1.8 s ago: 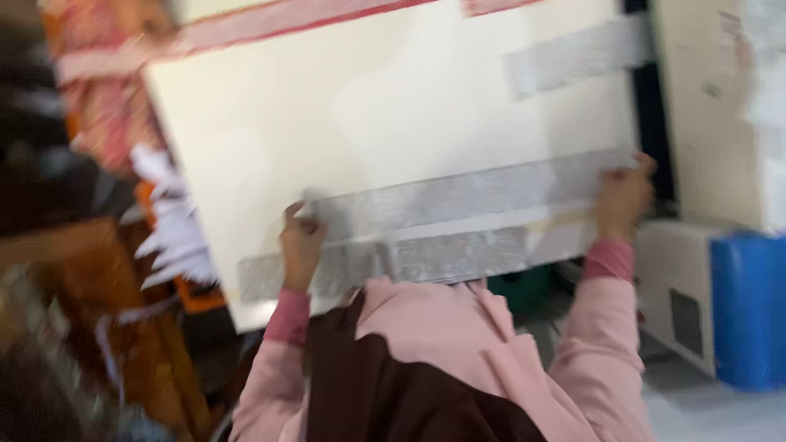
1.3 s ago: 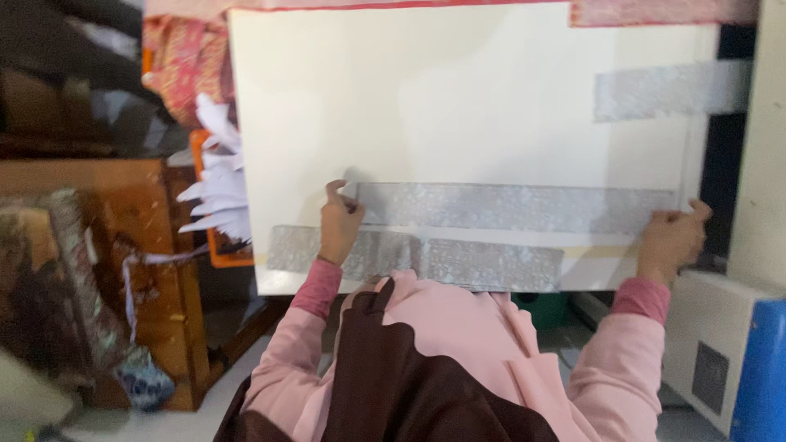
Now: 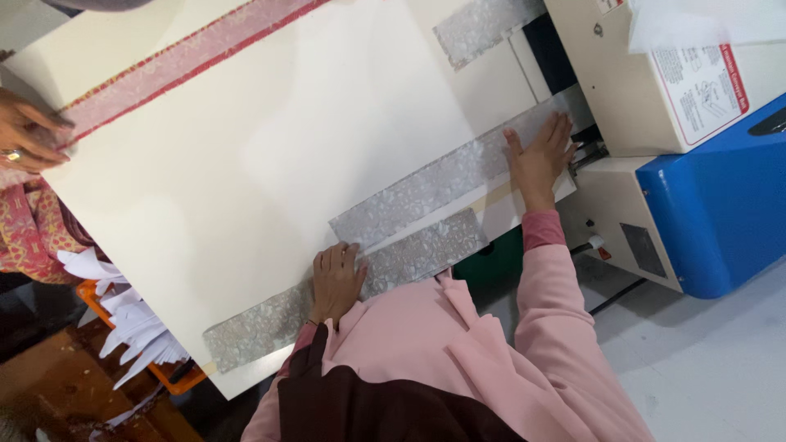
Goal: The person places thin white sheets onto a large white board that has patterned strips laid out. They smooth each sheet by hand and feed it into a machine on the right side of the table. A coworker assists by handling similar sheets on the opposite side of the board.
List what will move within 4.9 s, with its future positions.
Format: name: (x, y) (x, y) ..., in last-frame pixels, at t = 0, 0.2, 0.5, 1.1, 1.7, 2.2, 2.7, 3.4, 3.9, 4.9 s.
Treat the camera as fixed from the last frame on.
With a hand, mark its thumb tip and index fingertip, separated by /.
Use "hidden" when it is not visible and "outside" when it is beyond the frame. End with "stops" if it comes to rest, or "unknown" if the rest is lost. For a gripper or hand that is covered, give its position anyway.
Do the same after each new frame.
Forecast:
grey patterned fabric strip: (454, 172) (486, 159) stops
thin white sheet strip: (454, 172) (486, 159) stops
grey patterned fabric strip: (368, 277) (368, 277) (363, 281) (372, 271) (337, 188) stops
thin white sheet strip: hidden hidden hidden hidden (753, 9) outside outside outside (749, 8) (490, 73)
left hand: (365, 264)/(356, 244) (367, 275)/(355, 261) (363, 275)/(360, 269) (318, 305)/(309, 286) (225, 243)/(209, 238) (278, 223)/(259, 203) (578, 100)/(571, 90) (687, 29)/(649, 39) outside (271, 183)/(262, 194)
right hand: (505, 131)/(557, 113) (491, 163)/(518, 136) (421, 254)/(412, 231) (465, 223)/(466, 211) (455, 108)/(470, 86) (604, 51)/(631, 35) (677, 27)/(682, 35) (648, 28)/(660, 11) (719, 14)/(710, 5) outside

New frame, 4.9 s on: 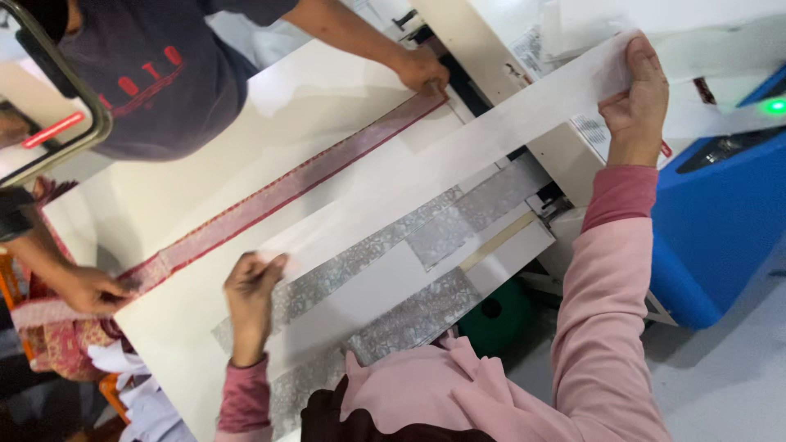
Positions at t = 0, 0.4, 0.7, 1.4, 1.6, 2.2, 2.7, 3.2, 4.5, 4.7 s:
grey patterned fabric strip: (346, 268) (346, 268) (346, 268) (346, 268) (346, 268) (346, 268) (346, 268) (346, 268) (338, 259) (364, 232)
thin white sheet strip: (448, 157) (341, 280) (350, 295) outside (188, 393) (335, 262) (327, 260) (340, 246) (340, 259) (365, 233)
left hand: (280, 262)/(273, 272) (213, 344)/(210, 344) (256, 376)/(267, 358) outside (63, 441)/(58, 438) (229, 338)/(223, 339) (224, 337)/(201, 335) (226, 331)/(195, 328) (271, 348)/(256, 338) (302, 334)/(286, 316)
right hand: (637, 38)/(630, 30) (452, 165)/(448, 163) (378, 292)/(356, 244) (314, 387)/(302, 369) (376, 309)/(369, 297) (449, 180)/(454, 177) (446, 176)/(453, 173) (445, 166)/(457, 163) (399, 221)/(422, 191) (407, 197)/(445, 164)

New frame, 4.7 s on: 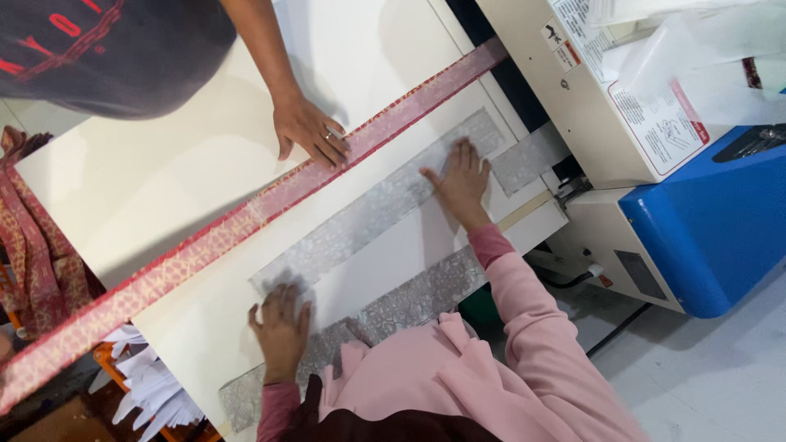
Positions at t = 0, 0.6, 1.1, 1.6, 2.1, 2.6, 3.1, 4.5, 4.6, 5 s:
grey patterned fabric strip: (377, 206) (428, 175) (448, 172) stops
thin white sheet strip: (377, 206) (428, 174) (448, 172) stops
grey patterned fabric strip: (362, 327) (362, 327) (362, 327) (367, 328) (390, 309) (386, 268) (378, 266) stops
thin white sheet strip: hidden hidden hidden hidden hidden (755, 106) (768, 98) (370, 268) (373, 272) (368, 288)
left hand: (308, 305)/(292, 287) (361, 270)/(347, 244) (372, 289)/(364, 267) (376, 313)/(380, 303) (317, 352)/(310, 336) (272, 330)/(253, 322) (303, 297)/(287, 285) (253, 330)/(251, 316) (254, 340)/(250, 329) (269, 351)/(259, 339)
right hand: (420, 169)/(461, 135) (468, 133)/(514, 106) (457, 232)/(462, 208) (452, 264)/(427, 249) (486, 243)/(497, 234) (502, 183)/(512, 166) (638, 64)/(681, 47) (476, 223)/(479, 220) (485, 225)/(489, 222) (483, 225)/(480, 212)

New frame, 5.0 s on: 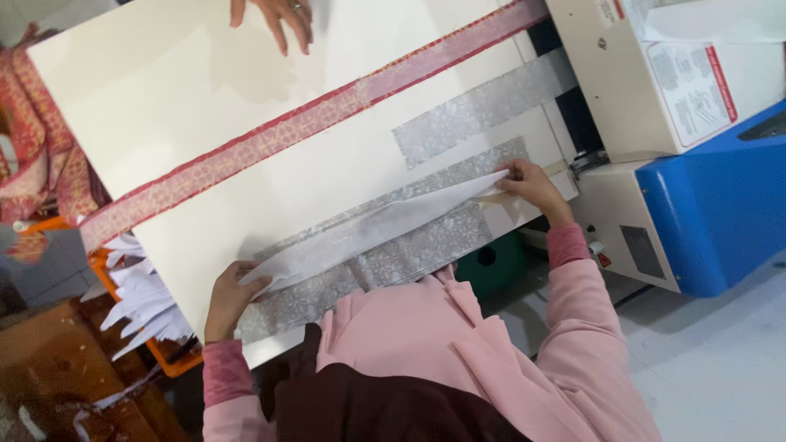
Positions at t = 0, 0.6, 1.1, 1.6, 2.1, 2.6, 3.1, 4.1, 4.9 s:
grey patterned fabric strip: (387, 203) (387, 203) (387, 203) (387, 203) (387, 203) (387, 203) (424, 193) (466, 168) (465, 162)
thin white sheet strip: (375, 230) (383, 216) (389, 216) (393, 207) (391, 198) (393, 202) (425, 192) (466, 167) (465, 162)
left hand: (267, 277)/(258, 265) (259, 268)/(249, 256) (270, 264)/(252, 254) (269, 265)/(254, 254) (271, 258)/(243, 249) (273, 261)/(247, 252) (329, 272)/(325, 250) (382, 253)/(376, 227) (367, 265)/(363, 255)
right hand: (499, 185)/(497, 172) (534, 155)/(523, 162) (519, 157)/(534, 136) (520, 145)/(535, 126) (521, 143)/(534, 123) (529, 143)/(541, 124) (482, 162)/(525, 143) (517, 140)/(567, 126) (436, 239)/(426, 209)

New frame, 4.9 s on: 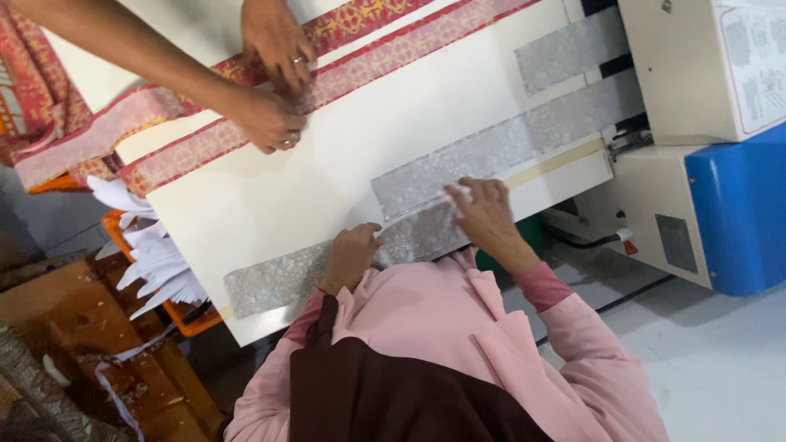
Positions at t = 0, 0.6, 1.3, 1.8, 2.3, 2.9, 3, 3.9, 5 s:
grey patterned fabric strip: (378, 249) (386, 253) (352, 156) (359, 144) stops
thin white sheet strip: hidden hidden (773, 17) outside outside (778, 17) (775, 21) (525, 55) (360, 153)
left hand: (382, 241)/(378, 230) (335, 281)/(334, 268) (235, 209)/(227, 211) (233, 209)/(206, 200) (517, 109)/(512, 104) (618, 3)/(597, 6) outside (319, 93)/(301, 113) (243, 212)/(237, 229)
right hand: (456, 219)/(448, 186) (483, 231)/(489, 221) (476, 91)/(487, 73) (643, 33)/(667, 18) (683, 19)/(684, 24) (636, 71)/(661, 57) (627, 71)/(649, 60) (747, 0)/outside (711, 6)/(687, 11)

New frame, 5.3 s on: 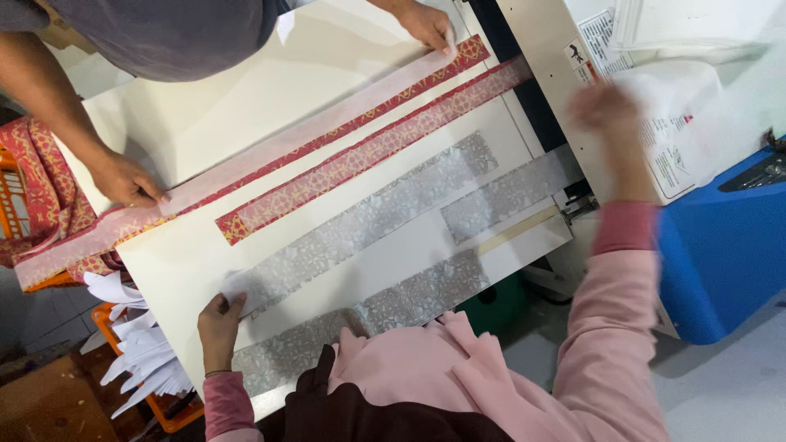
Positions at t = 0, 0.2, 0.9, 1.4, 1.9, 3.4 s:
grey patterned fabric strip: (366, 222) (366, 222) (366, 222) (366, 222) (366, 222) (419, 192)
thin white sheet strip: (361, 225) (359, 225) (354, 234) (362, 220) (373, 215) (422, 197)
left hand: (243, 293)/(236, 310) (244, 297)/(234, 312) (240, 310)/(239, 297) (252, 295)/(250, 294) (257, 290)/(242, 285) (347, 282)/(336, 259)
right hand: (595, 95)/(586, 95) (468, 167)/(483, 148) (477, 166)/(486, 161) (483, 151)/(490, 140) (476, 148)/(489, 131) (467, 150)/(513, 133)

